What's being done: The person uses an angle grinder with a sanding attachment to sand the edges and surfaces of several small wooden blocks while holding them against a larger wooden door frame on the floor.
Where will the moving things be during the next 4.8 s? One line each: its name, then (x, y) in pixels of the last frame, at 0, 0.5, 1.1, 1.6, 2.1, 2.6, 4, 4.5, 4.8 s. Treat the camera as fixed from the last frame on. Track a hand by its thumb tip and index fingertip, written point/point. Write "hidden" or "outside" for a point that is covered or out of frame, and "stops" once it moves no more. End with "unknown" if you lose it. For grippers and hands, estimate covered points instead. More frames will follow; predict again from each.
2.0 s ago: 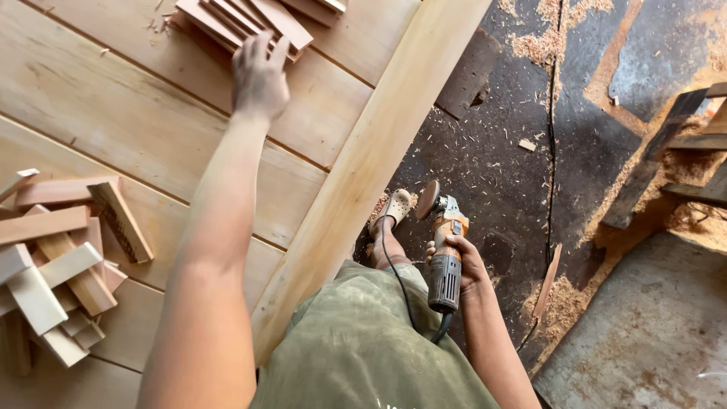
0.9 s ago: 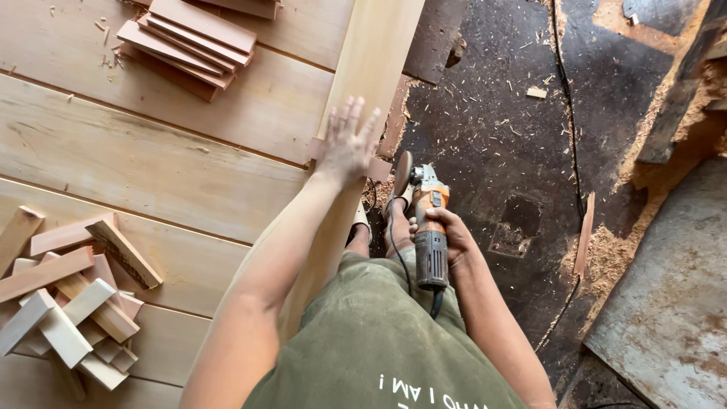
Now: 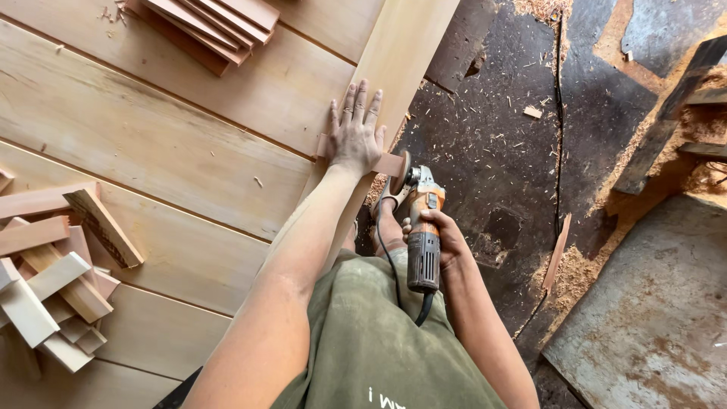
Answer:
orange and grey angle grinder: (425, 222) (423, 223) (425, 221) (425, 223) (441, 234) (437, 237) (433, 232) (419, 234) (418, 232)
salmon-brown wooden block: (359, 156) (358, 156) (359, 156) (358, 157) (354, 162) (23, 246) (11, 264) stops
pale cream wooden block: hidden hidden hidden hidden hidden outside (345, 166) stops
left hand: (382, 129)/(377, 92) (382, 128)/(377, 90) (382, 129)/(378, 92) (381, 131)/(377, 92) (374, 165)/(373, 124) (47, 250)/(11, 244) (375, 166)/(387, 150) (373, 138)/(365, 100) (374, 138)/(366, 101)
right hand: (422, 215)/(409, 214) (422, 213)/(410, 213) (424, 212)/(412, 211) (424, 214)/(412, 211) (442, 227)/(429, 223) (436, 233)/(425, 231) (433, 227)/(421, 225) (417, 227)/(405, 225) (416, 223)/(405, 220)

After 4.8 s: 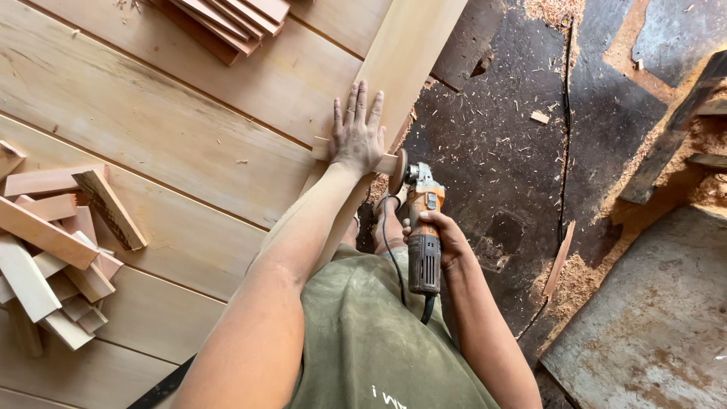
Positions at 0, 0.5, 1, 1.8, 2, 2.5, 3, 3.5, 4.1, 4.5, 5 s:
orange and grey angle grinder: (425, 223) (426, 219) (426, 217) (425, 215) (429, 221) (442, 238) (437, 235) (441, 229) (440, 231) (428, 226) (423, 220)
pale cream wooden block: (356, 157) (357, 156) (357, 156) (357, 155) (359, 152) (340, 161) (21, 237) (33, 236) stops
pink wooden block: outside outside outside outside outside outside outside outside (364, 143) (360, 151) (358, 150)
left hand: (384, 127)/(378, 90) (384, 128)/(380, 90) (385, 128)/(380, 89) (385, 127)/(381, 89) (386, 125)/(383, 88) (334, 173)/(331, 144) (70, 209)/outside outside (377, 166)/(390, 140) (379, 121)/(371, 82) (383, 116)/(372, 76)
right hand: (424, 213)/(412, 211) (423, 211)/(413, 211) (423, 208)/(413, 208) (424, 206)/(413, 205) (426, 214)/(413, 214) (442, 232)/(428, 231) (435, 228)/(423, 227) (441, 221)/(429, 221) (441, 222)/(428, 222) (428, 219)/(414, 216) (422, 211)/(409, 209)

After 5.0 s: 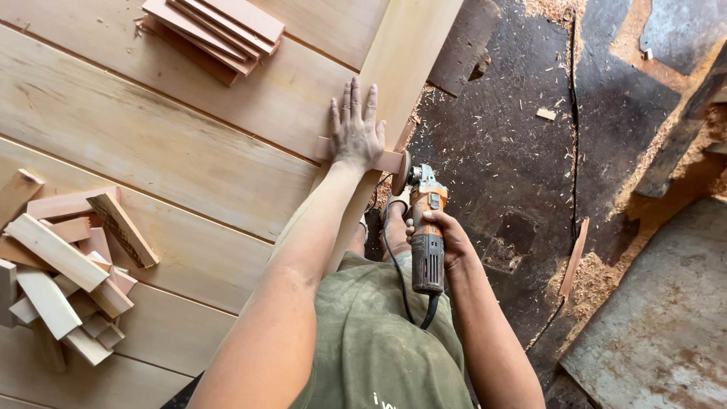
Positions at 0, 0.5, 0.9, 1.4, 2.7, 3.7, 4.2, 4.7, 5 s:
orange and grey angle grinder: (428, 222) (430, 215) (429, 212) (429, 215) (428, 215) (441, 225) (439, 221) (445, 228) (443, 231)
pink wooden block: (360, 156) (359, 155) (358, 154) (358, 155) (358, 154) (96, 216) (52, 266) stops
light tan wooden block: hidden hidden hidden hidden hidden hidden hidden outside (340, 161)
left hand: (384, 121)/(371, 83) (384, 124)/(372, 85) (385, 124)/(371, 84) (384, 123)/(372, 84) (384, 124)/(371, 84) (116, 224)/(78, 205) (224, 9)/outside outside (364, 154)/(372, 151)
right hand: (427, 212)/(413, 211) (428, 207)/(416, 205) (428, 204)/(417, 203) (426, 207)/(415, 204) (425, 208)/(414, 208) (441, 216)/(429, 218) (438, 211)/(427, 213) (444, 218)/(432, 220) (443, 221)/(432, 220)

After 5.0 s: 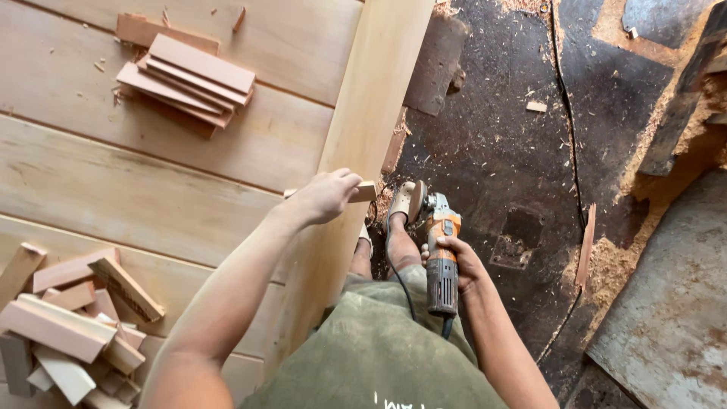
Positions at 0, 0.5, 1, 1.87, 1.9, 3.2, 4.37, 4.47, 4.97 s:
orange and grey angle grinder: (442, 247) (433, 252) (419, 246) (418, 246) (418, 245) (417, 243) (435, 257) stops
light tan wooden block: (331, 194) (345, 190) (346, 188) (347, 187) (347, 187) (345, 188) (15, 304) (32, 358) (32, 358)
left hand: (353, 185)/(361, 180) (363, 167)/(365, 140) (364, 156)/(355, 122) (365, 156)/(356, 122) (364, 156)/(356, 122) (365, 156)/(356, 122) (63, 300)/(11, 302) (48, 289)/outside (243, 68)/(240, 57)
right hand: (440, 237)/(429, 236) (432, 245)/(419, 244) (417, 239)/(405, 238) (415, 239)/(405, 236) (415, 239)/(405, 235) (413, 235)/(404, 233) (434, 250)/(421, 253) (431, 247)/(419, 249) (436, 243)/(425, 244)

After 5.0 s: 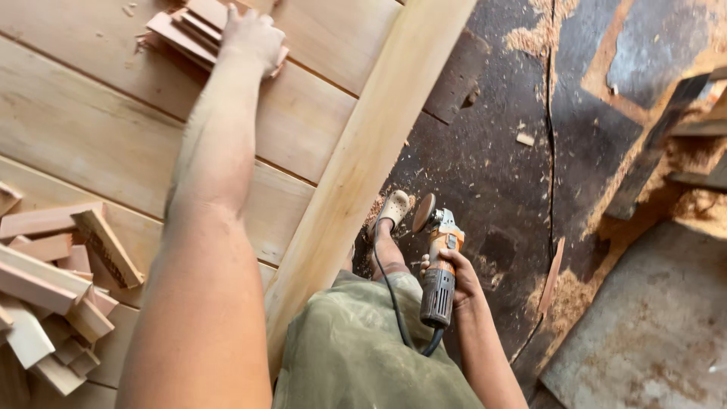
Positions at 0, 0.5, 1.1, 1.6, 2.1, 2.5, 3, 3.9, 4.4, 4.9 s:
orange and grey angle grinder: (442, 259) (441, 257) (429, 256) (423, 249) (423, 249) (427, 246) stops
pink wooden block: (233, 27) (327, 147) (362, 188) (362, 183) (362, 182) (362, 183) (361, 186) (360, 181) stops
left hand: (277, 49)/(275, 38) (352, 164)/(363, 151) (387, 153)/(378, 119) (386, 148)/(376, 114) stops
right hand: (443, 249)/(429, 249) (442, 249)/(429, 249) (430, 249)/(416, 246) (424, 242)/(410, 240) stops

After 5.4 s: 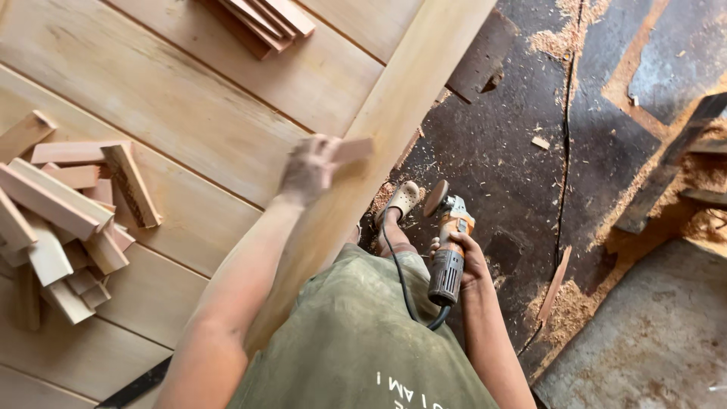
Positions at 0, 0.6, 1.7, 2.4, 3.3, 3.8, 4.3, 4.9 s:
orange and grey angle grinder: (451, 241) (452, 236) (460, 236) (448, 211) stops
pink wooden block: (337, 153) (75, 189) stops
reddish-pink wooden block: (290, 15) (290, 15) (394, 137) (390, 138) (390, 144) stops
left hand: (329, 162)/(333, 139) (255, 75)/(247, 38) (405, 146)/(408, 121) (412, 99)/(402, 65) (413, 102)/(405, 68) stops
right hand: (453, 233)/(438, 236) (452, 227)/(437, 229) (462, 228)/(445, 229) (449, 205)/(435, 205) stops

